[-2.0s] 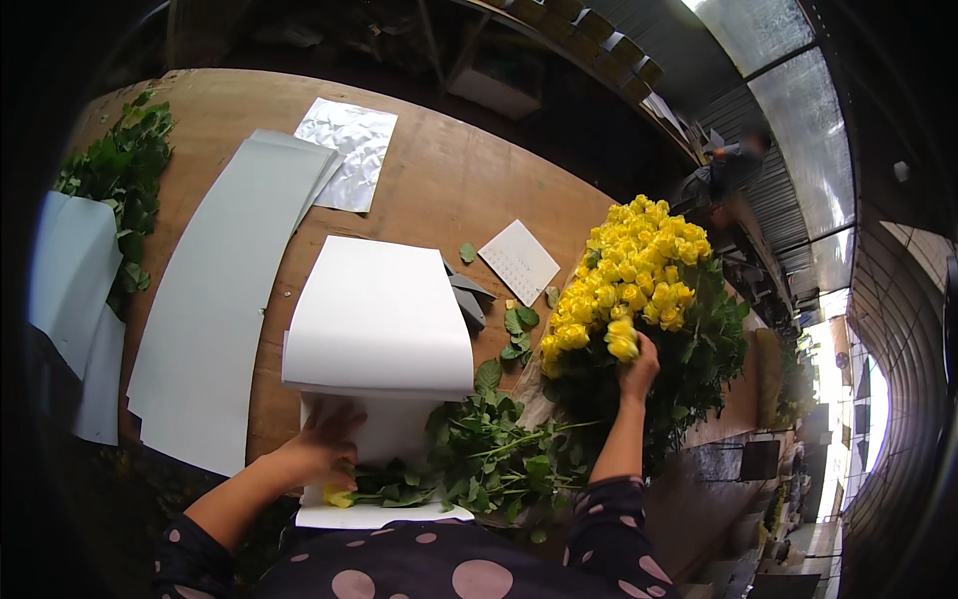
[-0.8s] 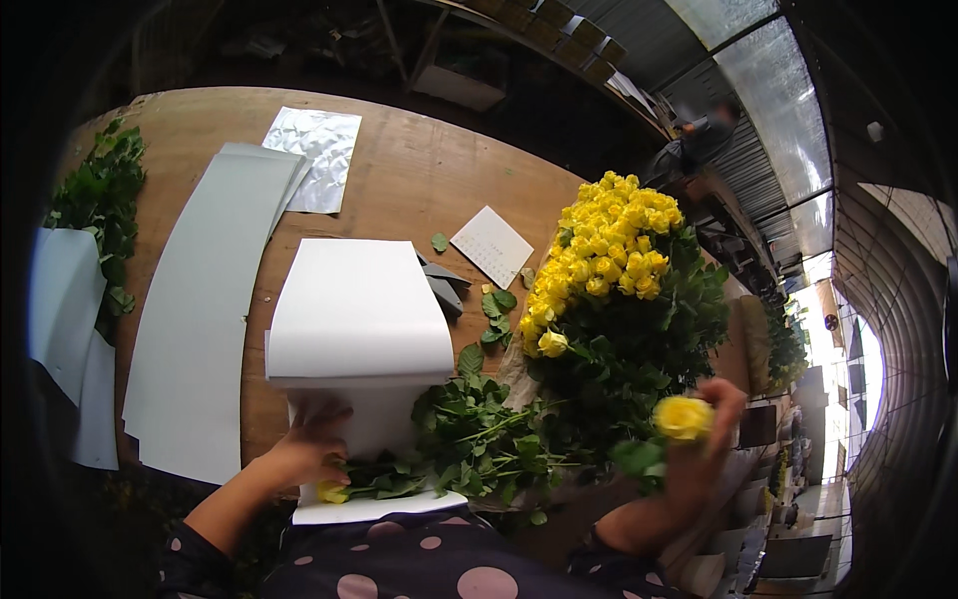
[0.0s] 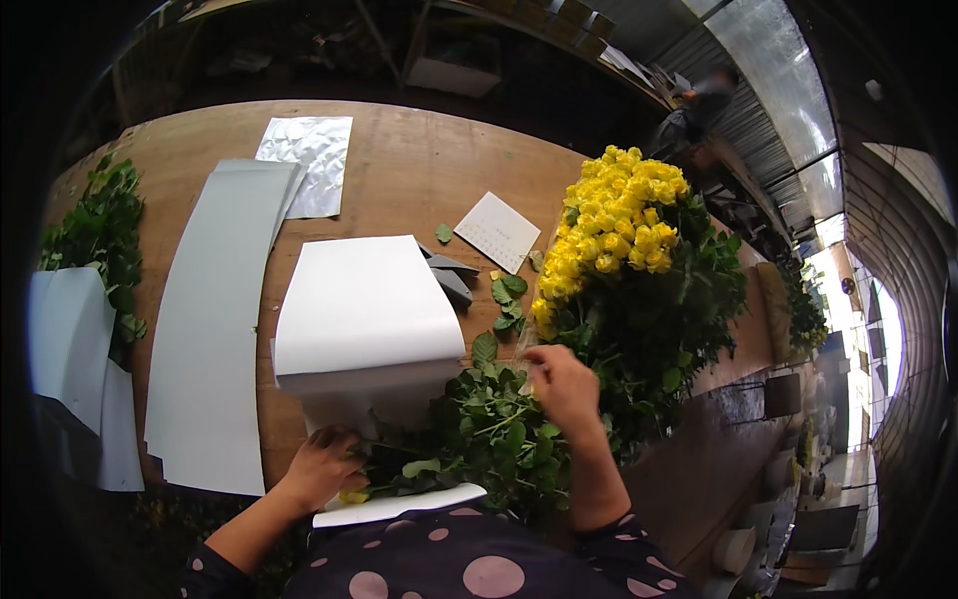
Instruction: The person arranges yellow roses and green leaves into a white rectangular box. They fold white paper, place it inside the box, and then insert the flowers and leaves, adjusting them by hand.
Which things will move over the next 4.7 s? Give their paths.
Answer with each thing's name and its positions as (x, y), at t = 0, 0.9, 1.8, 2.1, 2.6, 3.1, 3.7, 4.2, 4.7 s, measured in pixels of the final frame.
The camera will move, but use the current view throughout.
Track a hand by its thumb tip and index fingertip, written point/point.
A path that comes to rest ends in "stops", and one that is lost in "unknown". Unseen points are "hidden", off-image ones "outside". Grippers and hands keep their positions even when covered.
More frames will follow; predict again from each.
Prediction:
white corrugated wrapping sheet: (370, 352) (372, 353) (372, 348) (374, 348) (381, 342) (379, 341) (380, 328) (376, 329) (383, 342)
pair of yellow roses: hidden hidden (556, 297) (584, 293) (576, 392) (355, 413) (352, 420) (360, 401) (349, 411)
right hand: (533, 368)/(529, 355) (845, 546)/(836, 553) (563, 306)/(579, 295) (576, 308)/(583, 307) (569, 382)/(566, 380) (397, 427)/(369, 398) (394, 461)/(390, 434) (393, 435)/(384, 402) (388, 444)/(383, 412)

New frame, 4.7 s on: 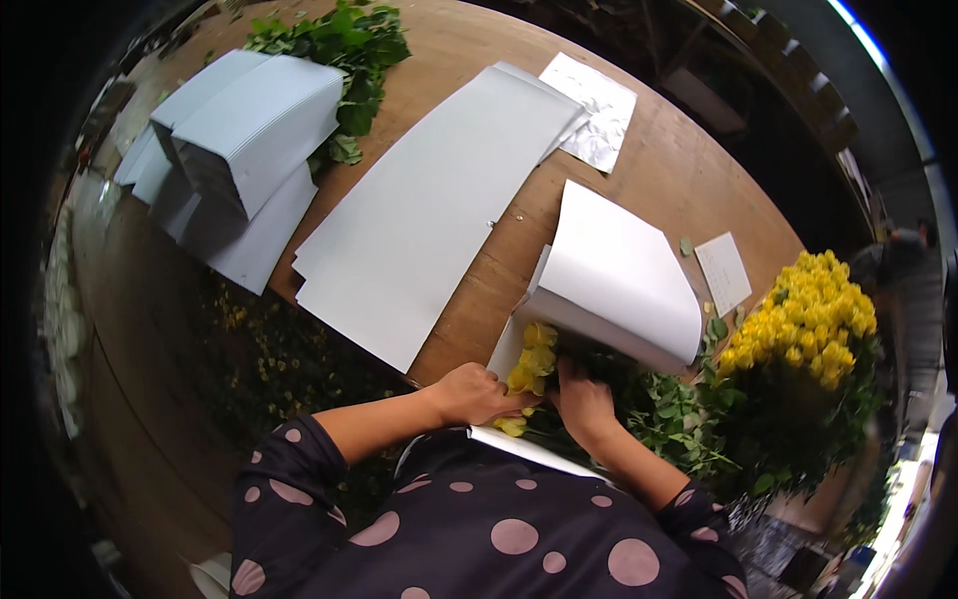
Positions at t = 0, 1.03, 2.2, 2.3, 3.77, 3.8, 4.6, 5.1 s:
right hand: (549, 394)/(565, 366) (552, 393)/(559, 392) (573, 350)/(567, 332) (571, 347)/(570, 331) (562, 386)/(562, 377) (564, 382)/(564, 372) (575, 375)/(570, 364) (567, 351)/(568, 335)

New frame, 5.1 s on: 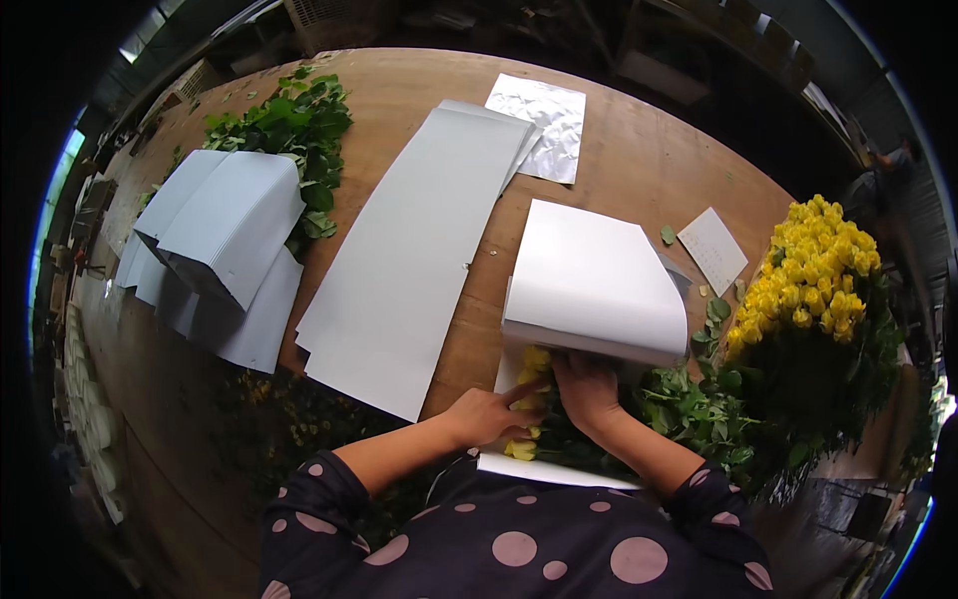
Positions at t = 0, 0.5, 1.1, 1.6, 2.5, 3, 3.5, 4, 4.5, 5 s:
white corrugated wrapping sheet: (594, 314) (596, 318) (629, 289) (582, 393) (552, 393) (559, 377) (564, 380) (560, 382) (561, 378) (571, 374)
small bunch of yellow roses: hidden hidden hidden hidden (854, 330) (861, 353) (847, 385) (782, 373) (860, 405) (888, 480)
left hand: (527, 440)/(540, 421) (524, 425)/(543, 419) (519, 449)/(545, 412) (517, 413)/(526, 387) (515, 470)/(526, 458) (512, 472)/(531, 457) (516, 479)/(535, 461) (516, 478)/(535, 463) (516, 469)/(532, 458) (539, 466)/(539, 463)
right hand: (564, 370)/(562, 355) (565, 375)/(567, 366) (752, 274)/(723, 254) (543, 425)/(538, 368) (800, 334)/(798, 321) (861, 361)/(869, 352) (848, 396)/(853, 384) (784, 386)/(794, 371) (849, 404)/(874, 396) (895, 465)/(918, 452)

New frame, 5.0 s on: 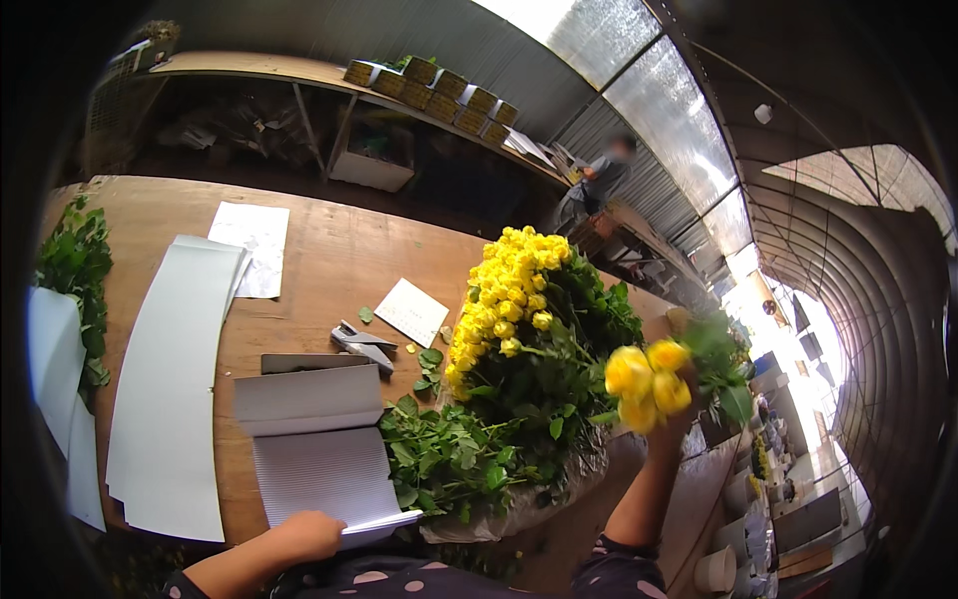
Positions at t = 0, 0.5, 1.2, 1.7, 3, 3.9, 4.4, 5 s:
white corrugated wrapping sheet: (319, 454) (319, 454) (300, 447) (298, 450) (291, 448) stops
small bunch of yellow roses: (648, 383) (560, 379) (317, 471) (321, 495) (298, 484) (302, 472) (298, 481) (297, 489)
left hand: (335, 539)/(337, 539) (337, 537)/(341, 539) (358, 541)/(361, 539) (363, 537)/(365, 538) (369, 548)/(347, 529) (359, 537)/(351, 530) stops
right hand: (650, 371)/(668, 347) (556, 396)/(576, 356) (371, 463)/(356, 448) (371, 504)/(349, 488) (343, 496)/(331, 459) (355, 508)/(350, 503) (352, 501)/(348, 493) (337, 501)/(332, 494)

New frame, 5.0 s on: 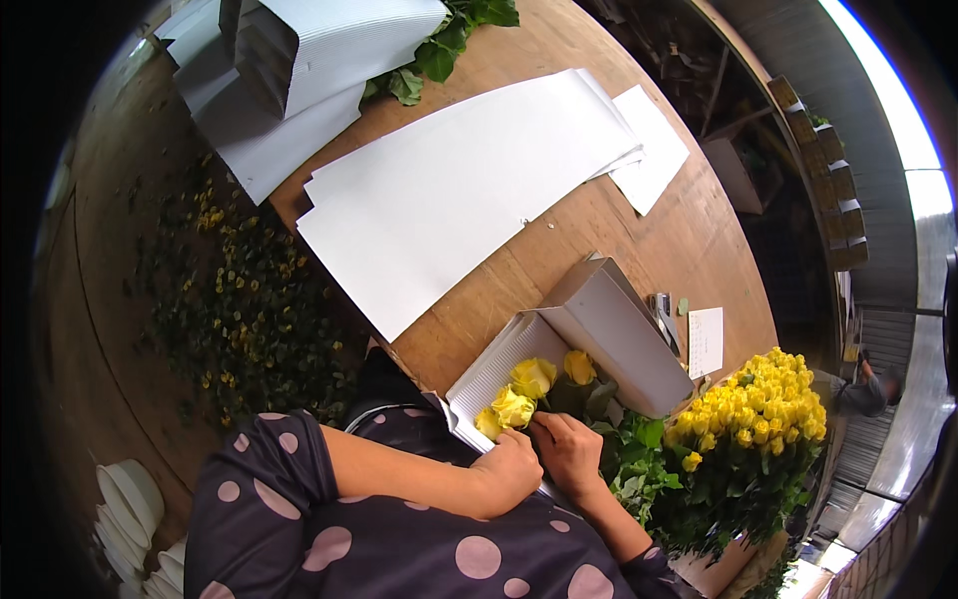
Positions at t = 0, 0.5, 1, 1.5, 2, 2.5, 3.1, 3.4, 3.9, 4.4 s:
white corrugated wrapping sheet: (551, 344) (552, 341) (554, 344) (557, 344) (586, 372) (586, 371) (584, 368) (586, 369) (585, 369) (584, 351)
small bunch of yellow roses: (527, 391) (527, 387) (526, 389) (535, 381) (530, 368) (536, 367) (534, 366) (535, 366) (535, 367) (526, 369)
yellow rose stem: (692, 461) (692, 461) (692, 461) (692, 461) (692, 461) (671, 457) (752, 519) (749, 508) (802, 580) (589, 372)
left hand: (515, 469)/(514, 452) (515, 461)/(520, 433) (519, 462)/(516, 433) (547, 470)/(531, 418) (518, 413)/(527, 405) (515, 408)/(531, 396) (513, 406)/(527, 396) (515, 406)/(530, 396) (517, 407)/(530, 397) (520, 415)/(527, 404)
right hand: (536, 426)/(540, 418) (552, 418)/(557, 407) (553, 415)/(551, 408) (578, 395)/(586, 389) (555, 398)/(555, 393) (672, 473)/(682, 472) (751, 526)/(756, 519) (749, 513)/(753, 505) (790, 576)/(792, 572) (617, 405)/(620, 393)

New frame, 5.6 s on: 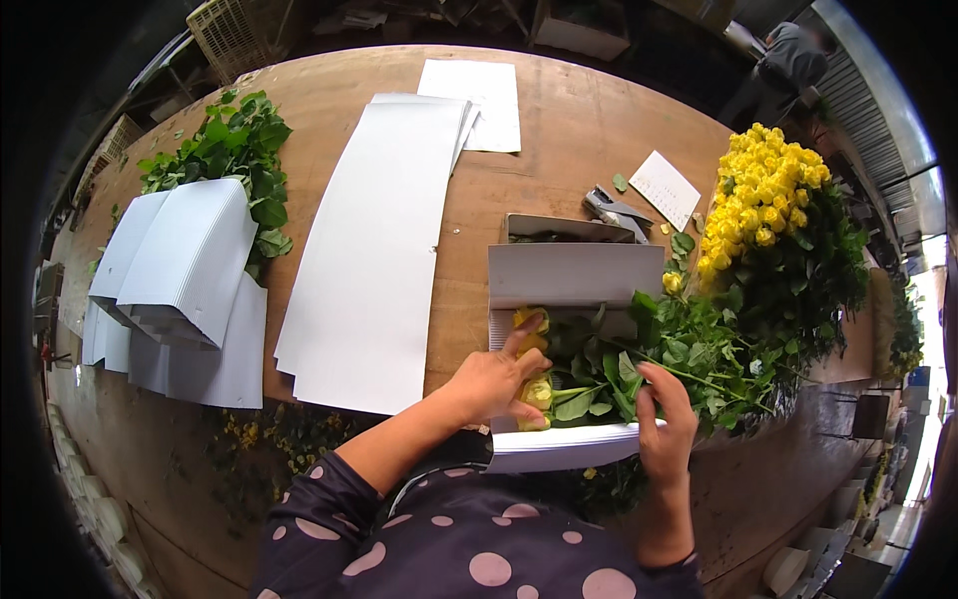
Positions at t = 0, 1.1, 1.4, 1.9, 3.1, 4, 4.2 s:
white corrugated wrapping sheet: (575, 317) (553, 349) (565, 342) (562, 335) (565, 324) stops
yellow rose stem: (672, 282) (672, 282) (672, 282) (658, 285) (538, 420) stops
yellow rose stem: hidden hidden hidden (758, 237) (772, 228) (802, 228) (770, 235)
left hand: (542, 422)/(540, 364) (497, 379)/(502, 357) (557, 445)/(571, 403) (539, 453)/(559, 413) (547, 429)/(551, 420) stops
right hand: (645, 394)/(649, 369) (604, 356)/(627, 339) (607, 363)/(633, 350) (676, 297)/(680, 294) (786, 244)/(787, 237) (809, 249)/(810, 246) (779, 254)/(781, 250)

